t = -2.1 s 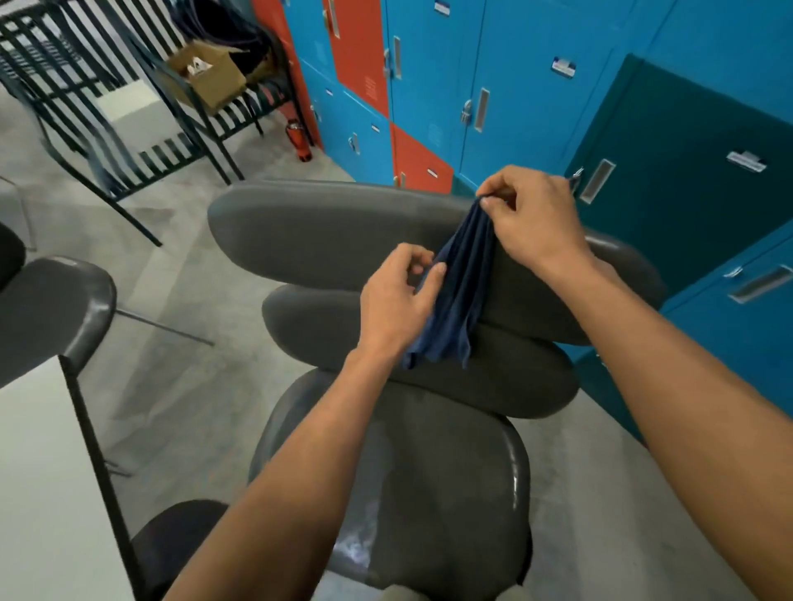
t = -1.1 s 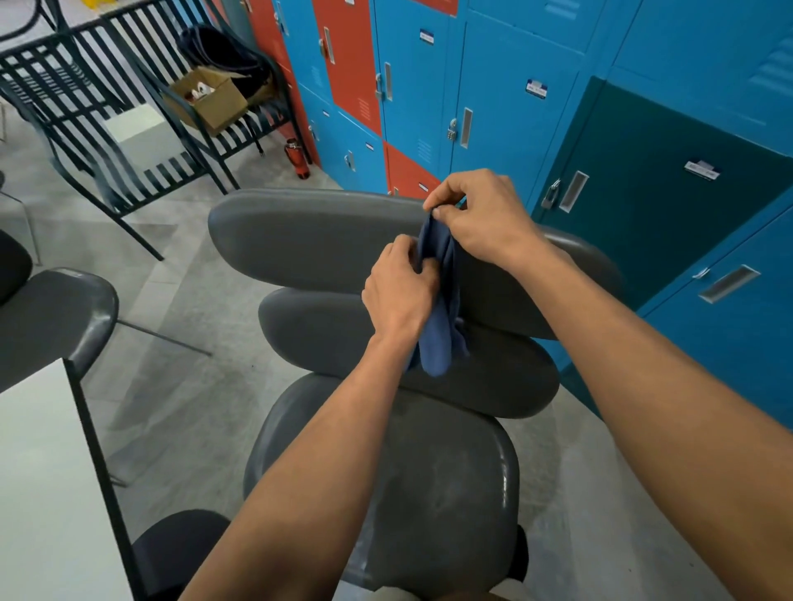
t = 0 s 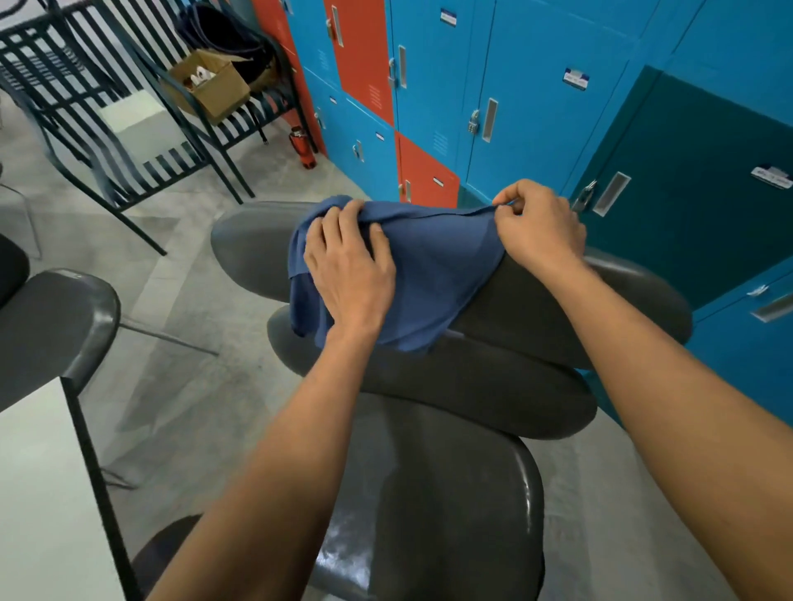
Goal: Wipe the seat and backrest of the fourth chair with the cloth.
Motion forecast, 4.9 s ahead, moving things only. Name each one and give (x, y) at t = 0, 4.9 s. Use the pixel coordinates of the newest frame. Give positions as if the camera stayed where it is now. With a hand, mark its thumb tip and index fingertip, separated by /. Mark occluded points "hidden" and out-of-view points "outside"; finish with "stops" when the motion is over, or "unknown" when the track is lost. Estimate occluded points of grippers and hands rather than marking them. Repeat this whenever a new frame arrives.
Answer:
right hand: (509, 205)/(500, 204) (670, 260)/(614, 262)

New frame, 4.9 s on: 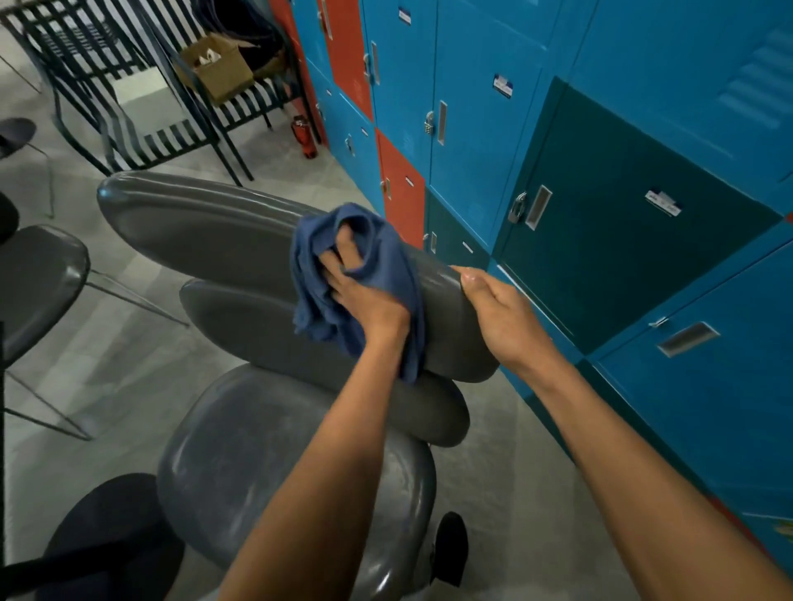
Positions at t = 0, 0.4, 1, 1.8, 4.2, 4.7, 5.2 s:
blue cloth: hidden hidden (405, 301) (393, 289) hidden hidden (432, 351)
right hand: (466, 266)/(445, 265) (480, 260)/(448, 271) (515, 275)/(462, 288) (358, 350)/(400, 302) unknown

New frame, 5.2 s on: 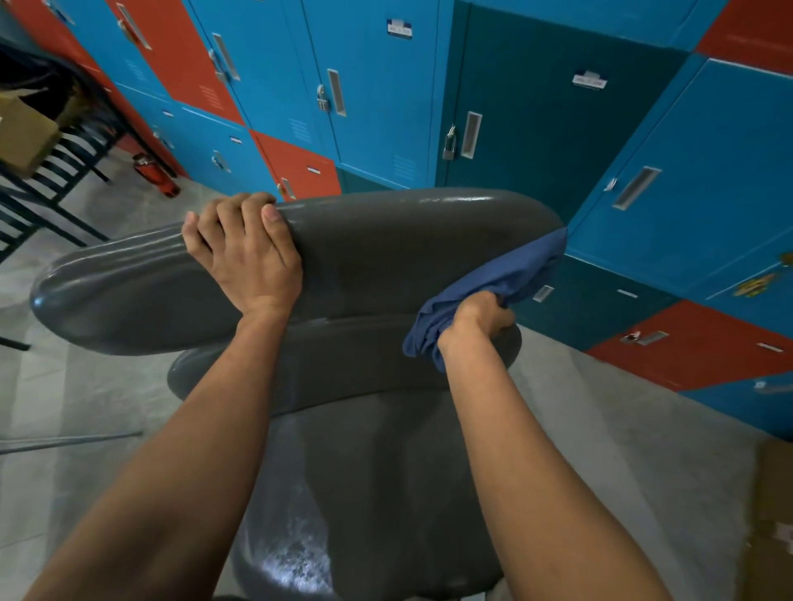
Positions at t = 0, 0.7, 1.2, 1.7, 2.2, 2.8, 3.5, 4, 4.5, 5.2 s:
blue cloth: (486, 288) (426, 315) (430, 312) (397, 293) (359, 318) (403, 307) (448, 315) (490, 385) (419, 491) (308, 445)
left hand: (255, 210)/(257, 210) (254, 213)/(254, 214) (258, 213)/(256, 212) (257, 213)/(257, 211) (259, 212)/(258, 209) (259, 213)/(258, 210) (267, 217)/(261, 209) (445, 390)/(450, 372) (386, 489)/(400, 468) (365, 433)/(336, 429)
right hand: (494, 304)/(494, 315) (452, 277)/(436, 288) (432, 288)/(417, 296) (392, 279)/(397, 289) (331, 315)/(343, 321) (379, 304)/(390, 310) (443, 317)/(442, 303) (494, 401)/(463, 332) (430, 488)/(382, 467) (389, 386)/(358, 360)

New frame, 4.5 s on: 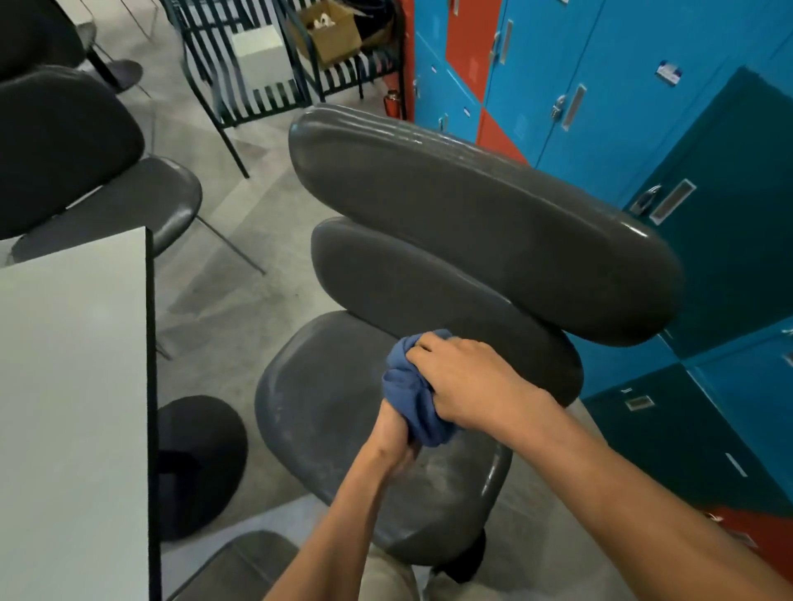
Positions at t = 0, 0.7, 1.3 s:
blue cloth: (415, 390) (365, 325) (403, 280)
left hand: (394, 377)/(413, 376) (405, 346)/(388, 333) (429, 291)/(418, 290)
right hand: (425, 384)/(406, 348) (447, 323)/(440, 290) (453, 310)/(453, 272)

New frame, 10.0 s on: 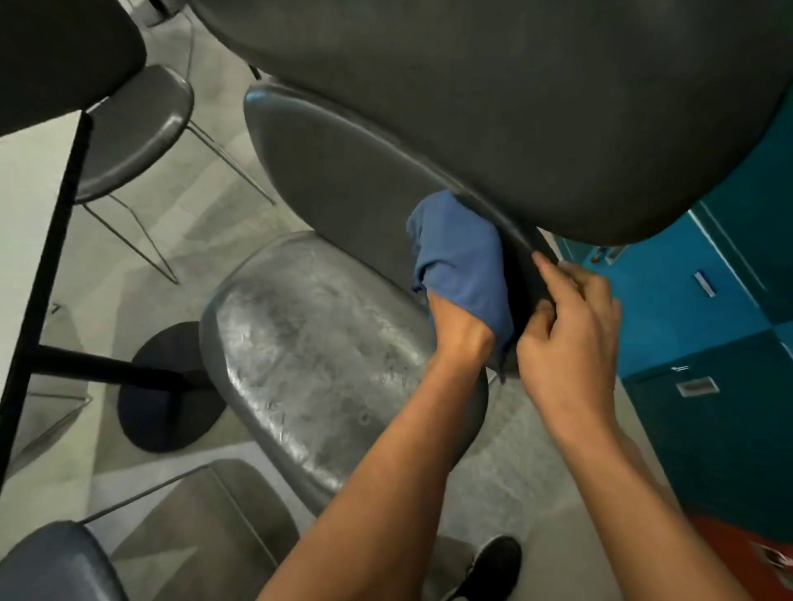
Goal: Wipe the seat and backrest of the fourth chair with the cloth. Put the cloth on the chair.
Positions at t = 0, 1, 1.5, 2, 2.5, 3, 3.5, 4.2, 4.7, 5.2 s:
blue cloth: (462, 263) outside outside outside outside outside outside outside outside outside
left hand: (474, 251)/(464, 252) (42, 493)/(18, 511) outside outside outside outside outside outside outside outside
right hand: (541, 310)/(539, 254) (48, 560)/outside outside outside unknown

